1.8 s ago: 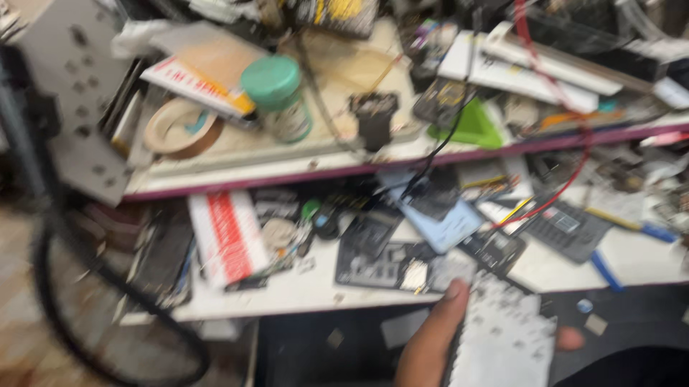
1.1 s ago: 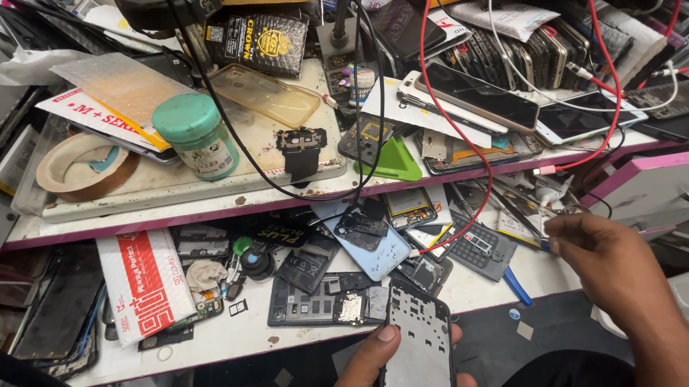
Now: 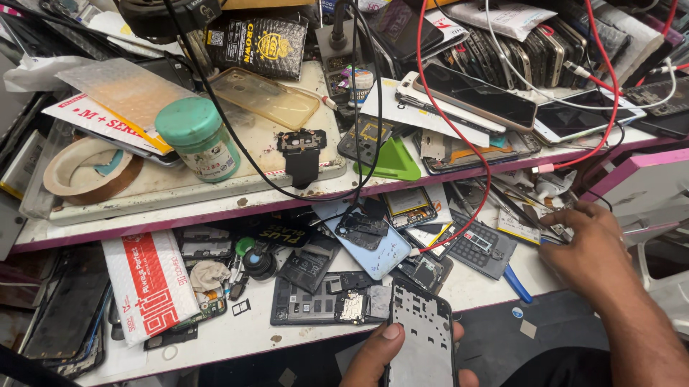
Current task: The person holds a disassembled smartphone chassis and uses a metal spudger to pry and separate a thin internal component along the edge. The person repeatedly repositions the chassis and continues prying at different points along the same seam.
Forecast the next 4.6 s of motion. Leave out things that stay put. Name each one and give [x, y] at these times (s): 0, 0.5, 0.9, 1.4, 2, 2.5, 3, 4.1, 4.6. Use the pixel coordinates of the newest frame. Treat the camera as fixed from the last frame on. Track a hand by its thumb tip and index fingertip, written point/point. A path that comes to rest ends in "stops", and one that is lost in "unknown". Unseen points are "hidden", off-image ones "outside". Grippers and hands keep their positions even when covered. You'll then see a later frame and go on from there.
black smartphone chassis with silver plate: [421, 343] [423, 343] [434, 340] [434, 352] [424, 353] [435, 358] [425, 353] [429, 348] [428, 348]
thin flat metal spudger: [551, 227] [554, 222] [541, 218] [493, 258] [445, 296] [449, 298] [444, 300] [453, 305] [448, 306]
left hand: [388, 325]/[429, 312] [387, 327]/[426, 311] [386, 319]/[446, 309] [384, 323]/[439, 308] [385, 328]/[406, 284] [405, 340]/[418, 288] [396, 344]/[406, 289] [422, 356]/[411, 286] [418, 345]/[417, 288]
right hand: [548, 251]/[546, 223] [557, 227]/[559, 219] [562, 219]/[560, 220] [499, 259]/[499, 241] [445, 314]/[445, 300] [442, 313]/[443, 297] [433, 319]/[431, 307] [439, 319]/[438, 302] [435, 318]/[432, 310]

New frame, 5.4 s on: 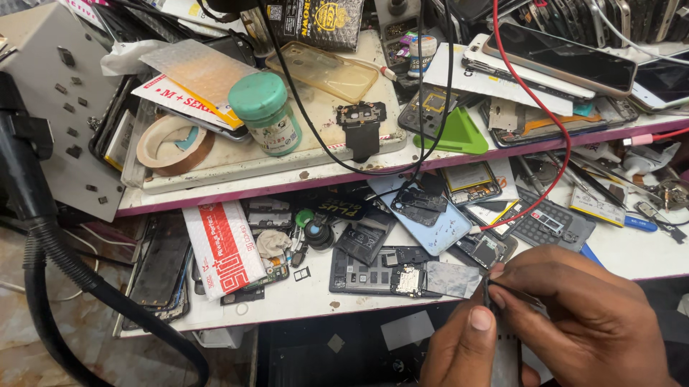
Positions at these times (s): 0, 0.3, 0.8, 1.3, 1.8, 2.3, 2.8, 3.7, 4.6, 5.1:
black smartphone chassis with silver plate: [505, 353] [501, 352] [503, 338] [509, 343] [510, 345] [506, 349] [502, 351] [478, 336] [476, 305] [474, 307]
thin flat metal spudger: [510, 290] [509, 293] [529, 278] [522, 276] [521, 283] [517, 288] [513, 291] [520, 304] hidden hidden
left hand: [468, 309]/[504, 279] [462, 302]/[516, 294] [466, 296]/[520, 268] [468, 310]/[491, 278] [471, 314]/[494, 278] [470, 307]/[496, 278] [467, 304]/[499, 288] [443, 291]/[481, 275] [442, 298]/[473, 301] [492, 345]/[487, 311]
right hand: [501, 305]/[499, 287] [495, 308]/[495, 290] [515, 291]/[514, 274] [513, 288]/[506, 270] [510, 291]/[507, 276] [501, 291]/[506, 282] [505, 301]/[506, 285] [504, 319]/[504, 296] outside outside

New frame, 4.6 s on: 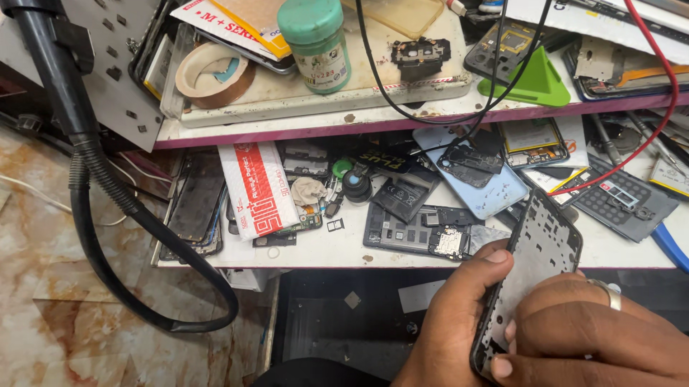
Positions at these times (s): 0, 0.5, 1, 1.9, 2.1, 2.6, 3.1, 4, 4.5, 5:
black smartphone chassis with silver plate: [525, 277] [529, 278] [539, 277] [532, 274] [529, 272] [530, 272] [521, 269] [541, 283] [569, 300] [568, 304]
thin flat metal spudger: hidden hidden hidden hidden hidden [531, 348] hidden hidden [605, 221] [602, 228]
left hand: [486, 265]/[521, 272] [545, 320]/[546, 283] [493, 271]/[535, 240] [549, 330]/[544, 289] [491, 264]/[532, 244] [489, 247]/[541, 225] [487, 249]/[525, 205] [498, 264]/[529, 219] [530, 291]/[553, 232] [533, 291]/[558, 236]
right hand: outside/[507, 367] outside/[501, 361] [513, 377]/[508, 340] [513, 377]/[511, 354] [502, 363]/[513, 349] [507, 351]/[519, 338] [517, 341]/[524, 327] [592, 271]/[569, 252] [596, 230]/[594, 215] [588, 236]/[590, 225]

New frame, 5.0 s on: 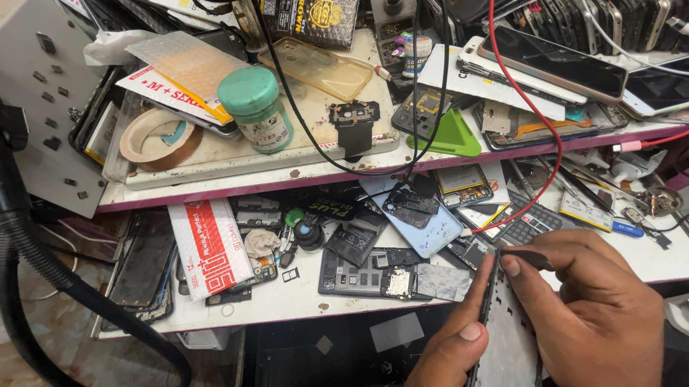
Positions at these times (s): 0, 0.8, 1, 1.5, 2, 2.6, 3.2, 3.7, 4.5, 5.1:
black smartphone chassis with silver plate: [507, 333] [485, 337] [483, 338] [474, 328] [460, 310] [453, 303] [467, 301] [469, 302] [505, 338] [510, 326]
thin flat metal spudger: [524, 257] [499, 283] [499, 286] [485, 311] hidden hidden hidden hidden hidden [527, 246]
left hand: [472, 325]/[494, 266] [460, 310]/[480, 258] [456, 308]/[478, 255] [437, 288]/[468, 247] [426, 280]/[449, 239] [410, 274]/[448, 237] [420, 277]/[458, 244] [422, 281]/[461, 246] [473, 292]/[498, 255] [469, 304]/[491, 261]
right hand: [515, 266]/[514, 255] [488, 291]/[493, 284] [491, 298]/[491, 284] [472, 318]/[478, 309] [455, 343]/[462, 342] outside [476, 346]/[460, 357] [481, 347]/[466, 363] [518, 268]/[517, 255] [519, 257]/[517, 247]

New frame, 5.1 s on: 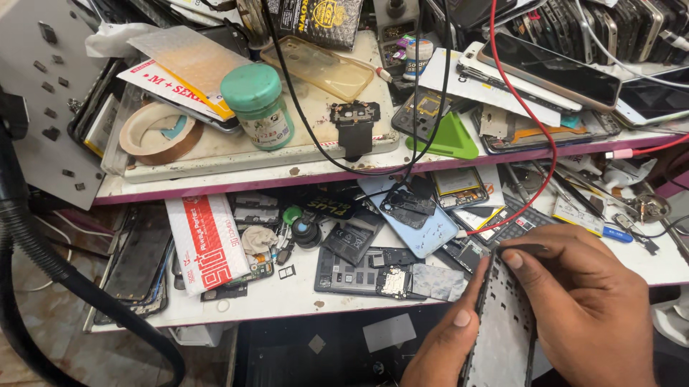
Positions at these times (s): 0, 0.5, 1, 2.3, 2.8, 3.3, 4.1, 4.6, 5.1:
black smartphone chassis with silver plate: [503, 328] [502, 329] [501, 328] [453, 302] [464, 319] [492, 331] [460, 312] [484, 336] [472, 335]
thin flat metal spudger: [522, 248] [521, 247] [519, 248] hidden hidden [513, 273] [509, 283] [506, 289] [490, 311]
left hand: [463, 305]/[486, 263] [464, 299]/[482, 266] [461, 300]/[482, 265] [411, 279]/[444, 242] [431, 289]/[461, 252] [461, 302]/[489, 264] [426, 279]/[467, 244] [453, 299]/[485, 263] [444, 295]/[474, 259]
right hand: [514, 260]/[512, 249] [514, 256]/[511, 247] [513, 259]/[510, 248] outside/[451, 370] [466, 326]/[476, 309] [508, 287]/[509, 274] [443, 368]/[458, 358] [501, 307]/[502, 293] [491, 324]/[497, 310]

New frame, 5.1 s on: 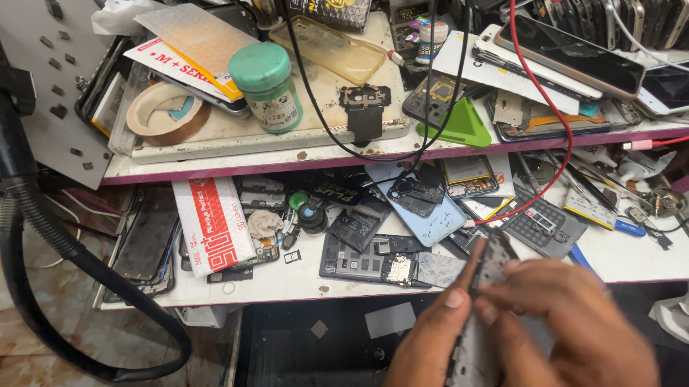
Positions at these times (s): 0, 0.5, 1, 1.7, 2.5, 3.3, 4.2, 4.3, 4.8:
black smartphone chassis with silver plate: [478, 325] [470, 303] [512, 327] [503, 326] [503, 329] [481, 325] [474, 322] stops
thin flat metal spudger: [497, 301] [526, 269] [555, 237] [524, 239] [513, 239] [474, 279] [458, 302] [454, 305] [488, 272]
left hand: [451, 284]/[483, 249] [445, 268]/[478, 235] [475, 295]/[514, 261] [464, 290]/[501, 260] [465, 296]/[497, 268] [451, 288]/[489, 264] [453, 288]/[488, 265] [449, 286]/[484, 265] [451, 295]/[485, 259]
right hand: [498, 314]/[505, 300] [470, 348]/[471, 336] [547, 245]/[546, 238] [550, 250]/[543, 233] [537, 253]/[526, 243] [495, 306]/[490, 287] [485, 322]/[477, 303] [487, 320]/[476, 305] [510, 299]/[503, 275]

